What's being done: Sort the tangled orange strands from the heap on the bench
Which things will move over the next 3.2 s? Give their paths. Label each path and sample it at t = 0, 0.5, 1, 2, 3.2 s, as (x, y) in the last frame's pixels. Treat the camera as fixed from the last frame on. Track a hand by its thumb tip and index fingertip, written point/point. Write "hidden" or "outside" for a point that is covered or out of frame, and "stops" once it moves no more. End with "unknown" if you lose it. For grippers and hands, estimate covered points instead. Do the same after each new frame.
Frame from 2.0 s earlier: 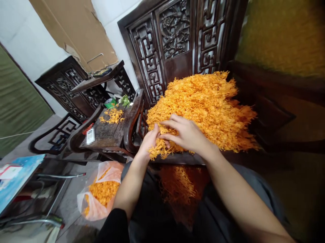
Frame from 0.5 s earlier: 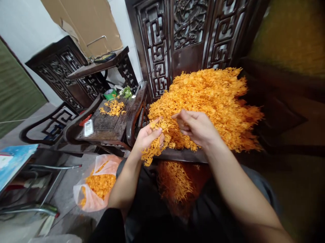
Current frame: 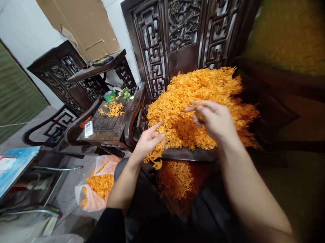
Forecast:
orange branched plastic sprig: (155, 153) (170, 136) (166, 132) (169, 121) (153, 126)
left hand: (166, 134)/(163, 122) (162, 122)/(162, 115) (162, 115)/(163, 111) (159, 125)/(165, 124) (154, 122)/(150, 122)
right hand: (196, 104)/(192, 105) (172, 122)/(185, 132) (178, 120)/(172, 120) (190, 107)/(197, 113) (202, 104)/(198, 106)

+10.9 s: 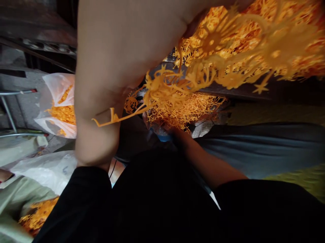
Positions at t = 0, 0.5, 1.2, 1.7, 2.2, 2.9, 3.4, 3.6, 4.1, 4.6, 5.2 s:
orange branched plastic sprig: hidden (203, 24) (218, 20) (212, 4) hidden hidden hidden hidden hidden hidden hidden
bag of bare orange stems: hidden (180, 107) (174, 112) stops

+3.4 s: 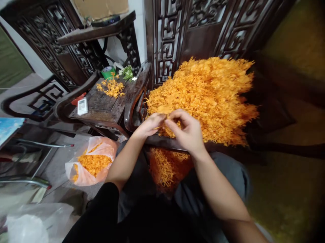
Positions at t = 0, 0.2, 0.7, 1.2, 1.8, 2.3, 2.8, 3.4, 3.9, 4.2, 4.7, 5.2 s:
orange branched plastic sprig: (165, 125) (178, 124) (178, 133) (211, 138) (206, 125) (201, 115) (191, 120) (195, 116) (171, 112) (184, 119) (187, 123) (184, 124)
left hand: (171, 113)/(167, 120) (174, 134)/(165, 138) (184, 104)/(186, 85) (191, 103)/(195, 101) (165, 104)/(170, 93) (200, 120)/(197, 115) (191, 114)/(188, 117) (187, 110)/(190, 108) (172, 102)/(172, 101) (182, 106)/(179, 106) (182, 108)/(180, 113) (187, 99)/(183, 105)
right hand: (165, 120)/(166, 121) (189, 108)/(189, 107) (187, 109)/(186, 113) (213, 110)/(213, 117) (224, 102)/(219, 110) (210, 100)/(203, 103) (194, 109)/(198, 98) (217, 104)/(213, 106) unknown

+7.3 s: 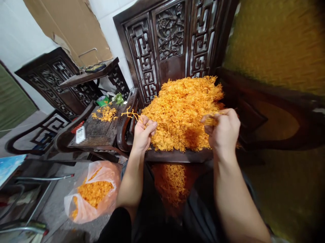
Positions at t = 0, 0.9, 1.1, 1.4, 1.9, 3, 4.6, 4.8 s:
orange branched plastic sprig: (145, 123) (150, 126) (155, 132) (153, 135) (154, 134) (145, 123) (146, 121) (152, 118)
left hand: (158, 123)/(145, 125) (157, 119)/(147, 122) (159, 122)/(149, 125) (161, 127)/(150, 128) (154, 118)/(145, 124) (146, 112)/(141, 122) (148, 115)/(145, 112) (157, 118)/(148, 110)
right hand: (214, 115)/(219, 118) (205, 109)/(201, 112) (168, 131)/(166, 125) (157, 142)/(155, 127) (164, 132)/(171, 138) (167, 123)/(164, 128) (160, 138)/(161, 141) (163, 130)/(164, 131)

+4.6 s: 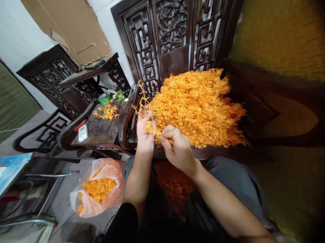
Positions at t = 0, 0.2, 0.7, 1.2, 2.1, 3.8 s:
orange branched plastic sprig: (147, 118) (154, 115) (144, 109) (124, 107) (126, 97) (125, 107)
left hand: (149, 112)/(146, 109) (159, 115)/(149, 107) (149, 114)/(141, 109) (141, 112)/(127, 114) (152, 108)/(134, 114) (137, 126)/(129, 113)
right hand: (162, 136)/(162, 139) (165, 128)/(166, 129) (170, 126)/(167, 120) (155, 146)/(161, 154) (167, 133)/(162, 131) (181, 67)/(179, 38)

